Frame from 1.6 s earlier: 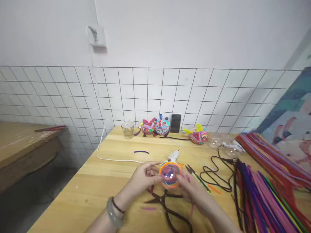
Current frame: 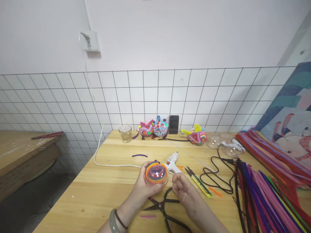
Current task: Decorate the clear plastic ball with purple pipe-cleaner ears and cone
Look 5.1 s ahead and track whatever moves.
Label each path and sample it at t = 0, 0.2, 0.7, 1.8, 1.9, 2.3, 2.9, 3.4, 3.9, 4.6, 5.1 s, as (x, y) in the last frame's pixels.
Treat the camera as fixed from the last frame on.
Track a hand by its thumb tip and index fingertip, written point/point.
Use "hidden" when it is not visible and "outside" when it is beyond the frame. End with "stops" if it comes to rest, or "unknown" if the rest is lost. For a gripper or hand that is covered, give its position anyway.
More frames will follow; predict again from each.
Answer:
clear plastic ball wrapped in colored pipe cleaners: (156, 174) (156, 173) (158, 178) (161, 181) stops
long pink pipe cleaner: (180, 216) (179, 213) (176, 205) (168, 182) (168, 182) (168, 180) (166, 180) stops
left hand: (162, 185)/(154, 165) (163, 186)/(154, 165) (162, 186)/(158, 166) (170, 196)/(162, 171) (170, 196)/(162, 172) (170, 195)/(162, 171) (170, 195)/(162, 171) (170, 195)/(162, 170) (170, 194)/(163, 170) (171, 200)/(164, 172) (171, 201)/(164, 171)
right hand: (171, 187)/(175, 186) (168, 190)/(171, 199) (173, 192)/(173, 206) (170, 185)/(170, 190) (170, 185)/(172, 192) (171, 184)/(169, 183) (173, 185)/(168, 183) (175, 183)/(167, 179) (175, 185)/(167, 180) (177, 185)/(166, 180) (178, 184)/(167, 178)

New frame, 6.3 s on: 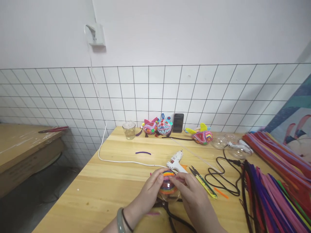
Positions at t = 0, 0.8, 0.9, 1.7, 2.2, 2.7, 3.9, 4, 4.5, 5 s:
clear plastic ball wrapped in colored pipe cleaners: (168, 184) (168, 185) (168, 184) (169, 186) (166, 180) (165, 179) (164, 176) stops
long pink pipe cleaner: (167, 178) (167, 180) (167, 180) (168, 180) (168, 169) (168, 167) stops
left hand: (163, 174)/(170, 170) (163, 174)/(170, 170) (162, 174)/(170, 170) (165, 174)/(171, 171) (159, 170)/(164, 166) (157, 169)/(161, 163) (155, 168)/(160, 162) stops
right hand: (177, 184)/(167, 178) (180, 184)/(170, 177) (180, 183)/(172, 177) (181, 183)/(171, 179) (182, 181)/(174, 174) (183, 180)/(175, 175) (179, 182)/(171, 171) stops

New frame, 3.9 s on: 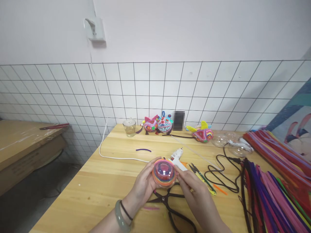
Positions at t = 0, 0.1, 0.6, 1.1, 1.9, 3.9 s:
clear plastic ball wrapped in colored pipe cleaners: (164, 173) (164, 173) (164, 172) (164, 172) (161, 168) (149, 157)
long pink pipe cleaner: (169, 162) (168, 162) (169, 161) (170, 162) (160, 171) (148, 207)
left hand: (155, 165)/(161, 159) (155, 165)/(161, 159) (155, 165)/(160, 157) (155, 165)/(160, 158) (156, 164)/(158, 156) (142, 153)/(146, 147)
right hand: (179, 178)/(171, 168) (180, 178)/(171, 168) (180, 178)/(171, 168) (179, 177)/(173, 168) (177, 182)/(169, 177) (168, 193)/(169, 201)

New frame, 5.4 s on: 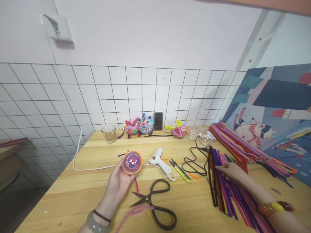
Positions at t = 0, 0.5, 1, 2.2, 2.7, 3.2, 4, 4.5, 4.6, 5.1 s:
clear plastic ball wrapped in colored pipe cleaners: (132, 162) (133, 164) (131, 169) (147, 172) (144, 167) stops
long purple pipe cleaner: (225, 175) (225, 167) hidden (165, 171) (167, 174) (157, 169) stops
left hand: (125, 160)/(129, 153) (128, 161)/(131, 154) (128, 161)/(134, 159) (142, 170)/(141, 160) (132, 165)/(134, 158) (142, 172)/(147, 168) (144, 175)/(148, 169) stops
right hand: (216, 166)/(224, 174) (220, 158)/(222, 163) unknown

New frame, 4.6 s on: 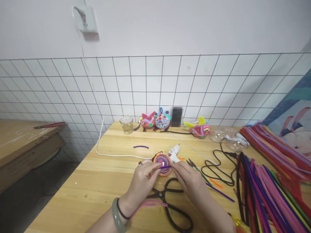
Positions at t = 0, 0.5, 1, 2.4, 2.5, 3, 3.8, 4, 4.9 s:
long purple pipe cleaner: (171, 166) (171, 166) (171, 165) (176, 170) (176, 170) (174, 165) (168, 163) stops
left hand: (159, 170)/(164, 166) (159, 170)/(163, 165) (161, 172)/(166, 168) (169, 180)/(169, 165) (169, 180)/(169, 165) (165, 172)/(163, 160) stops
right hand: (174, 170)/(168, 165) (177, 169)/(169, 164) (177, 167)/(171, 165) (170, 167)/(169, 167) (170, 167)/(169, 167) (173, 167)/(168, 157) (172, 171)/(165, 162) stops

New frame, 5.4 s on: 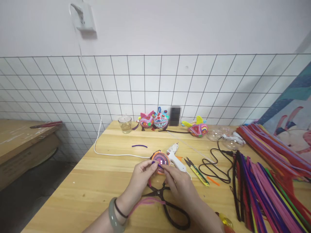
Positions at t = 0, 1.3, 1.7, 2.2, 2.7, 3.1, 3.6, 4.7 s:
long purple pipe cleaner: (162, 167) (162, 170) (163, 169) (163, 167) (164, 167) (165, 168) (166, 182) (163, 180)
left hand: (160, 163)/(161, 166) (156, 161)/(158, 164) (156, 161)/(157, 164) (156, 162)/(157, 164) (157, 163)/(159, 165) (158, 163)/(160, 164) (165, 175)/(169, 172) (164, 169)/(168, 176)
right hand: (167, 172)/(159, 166) (166, 173)/(161, 174) (166, 173)/(161, 173) (166, 171)/(164, 173) (165, 169)/(162, 172) (164, 168)/(162, 170) (167, 166)/(168, 173) (170, 165)/(170, 169)

